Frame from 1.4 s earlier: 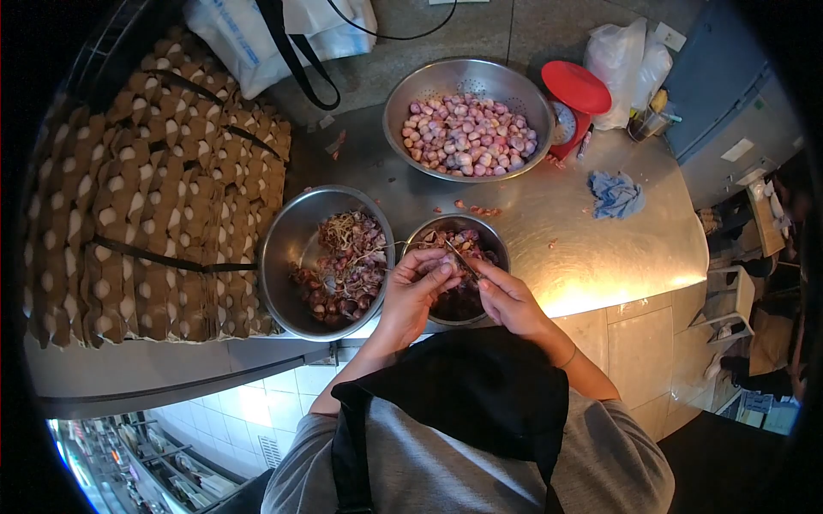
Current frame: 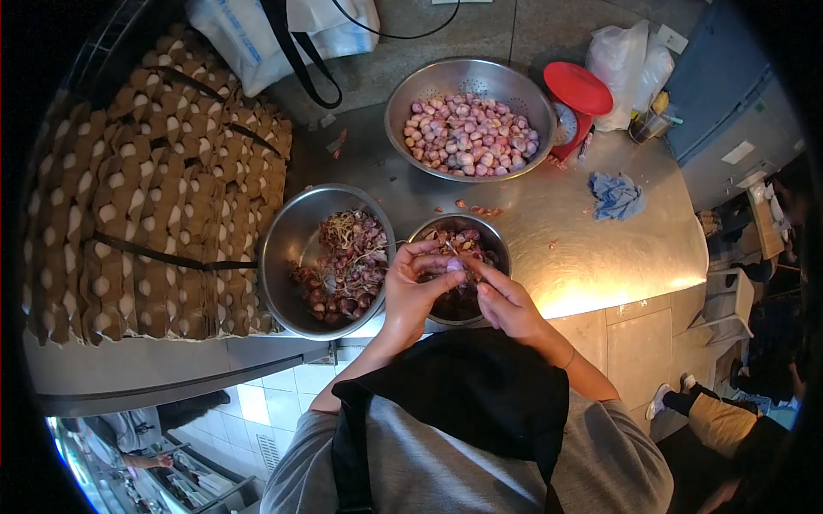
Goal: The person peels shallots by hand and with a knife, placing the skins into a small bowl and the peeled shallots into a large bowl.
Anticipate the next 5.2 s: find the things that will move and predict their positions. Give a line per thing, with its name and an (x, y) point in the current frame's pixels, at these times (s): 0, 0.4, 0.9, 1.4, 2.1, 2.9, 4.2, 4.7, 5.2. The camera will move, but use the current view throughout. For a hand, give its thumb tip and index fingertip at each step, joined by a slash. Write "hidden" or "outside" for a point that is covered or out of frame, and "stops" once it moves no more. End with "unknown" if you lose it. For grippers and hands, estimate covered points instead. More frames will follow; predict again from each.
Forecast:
small paring knife: (468, 265) (468, 256) (457, 262) (454, 263) (452, 262) (470, 245) (472, 248) (469, 259) (463, 265)
small purple shallot: (454, 265) (451, 262) (451, 264) (446, 266) (446, 263) (448, 249) hidden hidden hidden
left hand: (460, 277)/(435, 244) (451, 270)/(435, 247) (449, 270)/(448, 254) (446, 271)/(446, 250) (450, 266)/(445, 247) (440, 258)/(442, 238) (334, 205)/(330, 192) (355, 258)/(346, 240) (317, 243)/(325, 241)
right hand: (480, 290)/(465, 264) (481, 282)/(470, 255) (479, 289)/(468, 261) (476, 290)/(466, 262) (474, 289)/(467, 255) (486, 279)/(480, 248) (484, 273)/(481, 250) (479, 280)/(475, 259) (475, 288)/(472, 265)

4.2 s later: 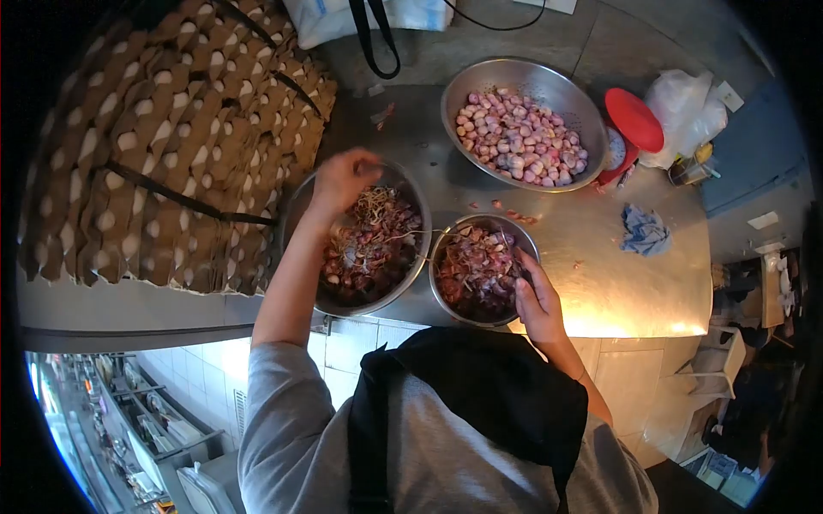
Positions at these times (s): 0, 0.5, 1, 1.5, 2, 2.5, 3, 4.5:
small paring knife: (512, 254) (506, 264) (500, 269) (517, 264) (502, 274) (507, 275) (519, 265) (556, 249)
shallot with long dry stem: hidden hidden (358, 231) (472, 245) (477, 249) (489, 263) (501, 273) (496, 262)
left hand: (377, 179)/(374, 164) (382, 236)/(375, 216) (349, 213)/(358, 214) (471, 242)/(485, 237) (482, 249)/(490, 234) (494, 269)/(499, 252) (501, 282)/(503, 265) (487, 260)/(499, 244)
right hand: (519, 282)/(519, 258) (513, 288)/(512, 265) (508, 296)/(507, 271) (524, 301)/(523, 271) (514, 308)/(519, 273) (517, 306)/(523, 271) (522, 283)/(521, 272) (558, 276)/(554, 258)

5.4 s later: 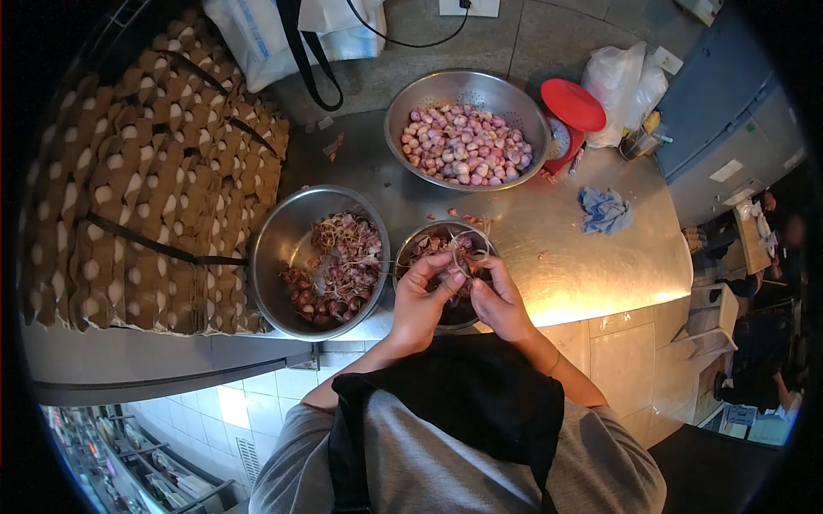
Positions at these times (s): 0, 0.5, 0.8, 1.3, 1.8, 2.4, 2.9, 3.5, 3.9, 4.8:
small paring knife: (489, 251) (470, 256) (479, 246) (467, 258) (464, 258) (462, 258) (460, 256) (462, 255) (470, 257) (450, 267)
shallot with long dry stem: (457, 269) (458, 273) (456, 269) (433, 262) (442, 264) (445, 266) (443, 261) (447, 265) (438, 259) (440, 262)
left hand: (459, 278)/(456, 256) (465, 283)/(457, 256) (458, 277)/(455, 248) (422, 262)/(425, 256) (430, 264)/(429, 250) (437, 268)/(429, 251) (426, 261)/(432, 251) (430, 265)/(436, 253) (426, 260)/(436, 248) (438, 269)/(435, 256)
right hand: (478, 282)/(470, 269) (482, 267)/(481, 265) (491, 267)/(489, 268) (476, 284)/(473, 250) (475, 287)/(465, 257) (478, 283)/(466, 266) (475, 285)/(468, 256) (478, 282)/(467, 259) (479, 278)/(468, 255) (468, 291)/(460, 261)

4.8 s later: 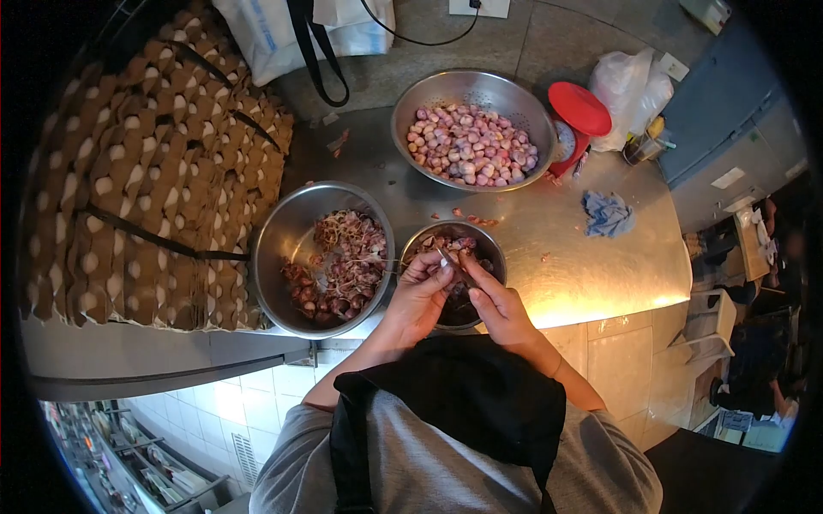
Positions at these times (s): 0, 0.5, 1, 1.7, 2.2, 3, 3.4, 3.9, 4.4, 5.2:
small paring knife: (457, 267) (464, 262) (466, 258) (462, 261) (466, 259) (470, 257) (458, 266) (479, 251) (465, 256) (471, 255)
right hand: (475, 292)/(467, 262) (478, 290)/(469, 267) (482, 286)/(468, 261) (479, 287)/(467, 260) (482, 285)/(467, 260) (483, 280)/(474, 258) (477, 294)/(469, 261) (489, 281)/(481, 254) stops

